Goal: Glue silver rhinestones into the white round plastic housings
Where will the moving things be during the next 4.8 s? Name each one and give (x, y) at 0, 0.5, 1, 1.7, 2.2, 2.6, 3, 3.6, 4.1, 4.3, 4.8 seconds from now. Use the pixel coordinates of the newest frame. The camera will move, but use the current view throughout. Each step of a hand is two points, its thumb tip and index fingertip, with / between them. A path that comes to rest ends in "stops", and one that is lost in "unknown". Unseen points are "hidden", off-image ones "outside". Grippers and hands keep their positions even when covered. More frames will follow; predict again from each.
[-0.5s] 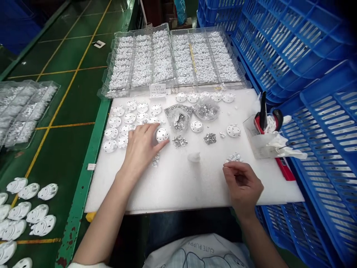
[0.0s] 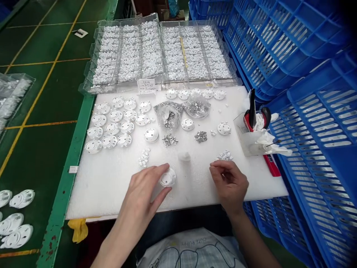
white round plastic housing: (167, 177) (162, 177) (166, 179) (181, 194) (186, 201) (183, 200) (182, 201) (176, 181) stops
translucent glue bottle: (185, 157) (186, 151) (190, 142) stops
left hand: (163, 183)/(165, 165) (167, 194)/(168, 176) (168, 182)/(164, 169) (183, 200)/(176, 187) (182, 212)/(180, 197) (178, 200)/(181, 198) (177, 200)/(181, 197) (176, 178)/(179, 175) stops
right hand: (210, 167)/(208, 168) (179, 152)/(181, 151) (187, 146)/(192, 138) (184, 196)/(183, 183) (187, 195)/(186, 189) (188, 193)/(187, 195) (186, 190)/(185, 194) (221, 157)/(218, 156) (202, 143)/(201, 145) stops

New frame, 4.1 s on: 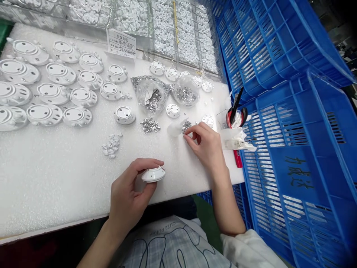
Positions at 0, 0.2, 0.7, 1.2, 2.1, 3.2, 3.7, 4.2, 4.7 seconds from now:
left hand: (154, 172)/(159, 170) (154, 173)/(159, 170) (155, 173)/(159, 171) (154, 174)/(159, 171) (154, 174)/(159, 171) (153, 175)/(159, 171) (153, 171)/(155, 169) (152, 170)/(156, 167) (150, 168)/(152, 165)
right hand: (187, 135)/(185, 136) (185, 134)/(184, 136) (187, 133)/(186, 135) (176, 158)/(174, 161) (177, 161)/(174, 164) (170, 162)/(165, 167) (168, 164)/(166, 166) (169, 165)/(166, 170) (169, 163)/(166, 166)

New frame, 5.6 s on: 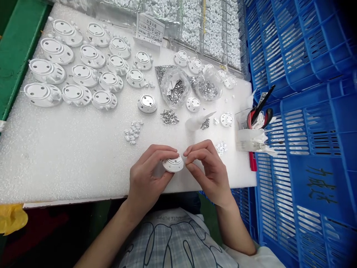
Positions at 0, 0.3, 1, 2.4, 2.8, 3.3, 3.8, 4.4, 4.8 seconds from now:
white round plastic housing: (173, 164) (174, 165) (176, 171) (189, 173) (186, 171) (174, 164) (176, 160) stops
translucent glue bottle: (195, 123) (195, 123) (195, 123) (195, 123) (195, 123) (213, 126) (234, 140) (218, 153) (218, 153)
left hand: (175, 160)/(181, 159) (176, 161)/(181, 160) (178, 166)/(183, 166) (189, 184)/(197, 167) (190, 182)/(188, 163) (175, 165)/(172, 157) (176, 160)/(172, 155) stops
right hand: (187, 163)/(185, 166) (182, 167)/(181, 168) (179, 179)/(184, 170) (189, 165)/(194, 164) (188, 164)/(190, 162) (206, 125)/(206, 125) (247, 129)/(229, 145) (209, 142)/(215, 163) (208, 142)/(216, 163)

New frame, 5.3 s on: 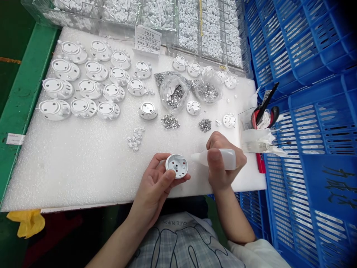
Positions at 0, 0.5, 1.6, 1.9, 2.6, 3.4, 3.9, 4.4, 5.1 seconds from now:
translucent glue bottle: (218, 159) (238, 130) (194, 134) stops
thin metal needle tool: hidden hidden (278, 145) (327, 162) (214, 163) (308, 160) (288, 153) stops
left hand: (176, 166)/(174, 160) (178, 167)/(174, 162) (180, 166)/(173, 160) (178, 167)/(172, 161) (177, 167)/(172, 160) (174, 165)/(170, 159) (179, 169)/(173, 161) (180, 177)/(184, 167) (174, 166)/(177, 165)
right hand: (207, 149)/(215, 167) (250, 126)/(220, 135) (285, 140)/(280, 151) (274, 145)/(262, 147) (240, 158)/(225, 162) (345, 164)/(323, 166) (298, 158)/(290, 153) (184, 166)/(179, 164) (182, 166)/(181, 170)

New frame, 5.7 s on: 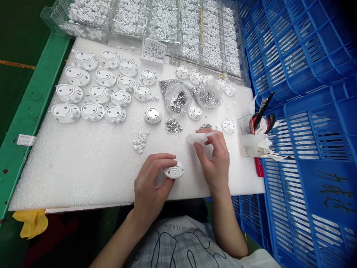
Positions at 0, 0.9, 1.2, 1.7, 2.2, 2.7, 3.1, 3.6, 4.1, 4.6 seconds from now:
translucent glue bottle: (200, 138) (224, 161) (220, 162) (221, 161) (220, 162) (220, 161) (220, 161) (212, 135) (199, 131) (198, 131)
right hand: (196, 142)/(197, 136) (220, 152)/(220, 172) (214, 153)/(217, 173) (216, 152)/(219, 173) (213, 152)/(216, 172) (214, 152)/(217, 173) (215, 152)/(218, 172) (206, 140)/(198, 135) (194, 133)/(193, 130) (187, 148)/(182, 150)

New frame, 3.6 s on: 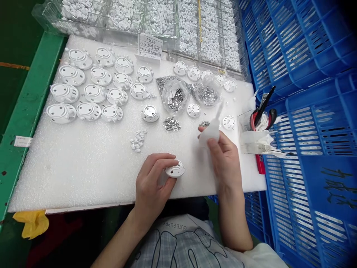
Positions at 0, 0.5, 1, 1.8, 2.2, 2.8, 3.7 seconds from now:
white round plastic housing: (175, 170) (176, 170) (170, 173) (162, 176) (164, 174) (167, 174) (180, 179)
translucent glue bottle: (210, 132) (198, 129) stops
small silver rhinestone: hidden hidden hidden (163, 130) (184, 152) (184, 152) (189, 164)
left hand: (173, 166)/(178, 165) (174, 166)/(179, 166) (171, 168)/(173, 169) (163, 171)/(162, 170) (165, 169)/(165, 169) (166, 169)/(169, 167) (185, 177)/(192, 170)
right hand: (205, 138)/(197, 133) (193, 131)/(192, 127) (184, 146)/(180, 148) (166, 127)/(163, 133) (187, 156)/(182, 153) (186, 152)/(183, 155) (188, 165)/(188, 167)

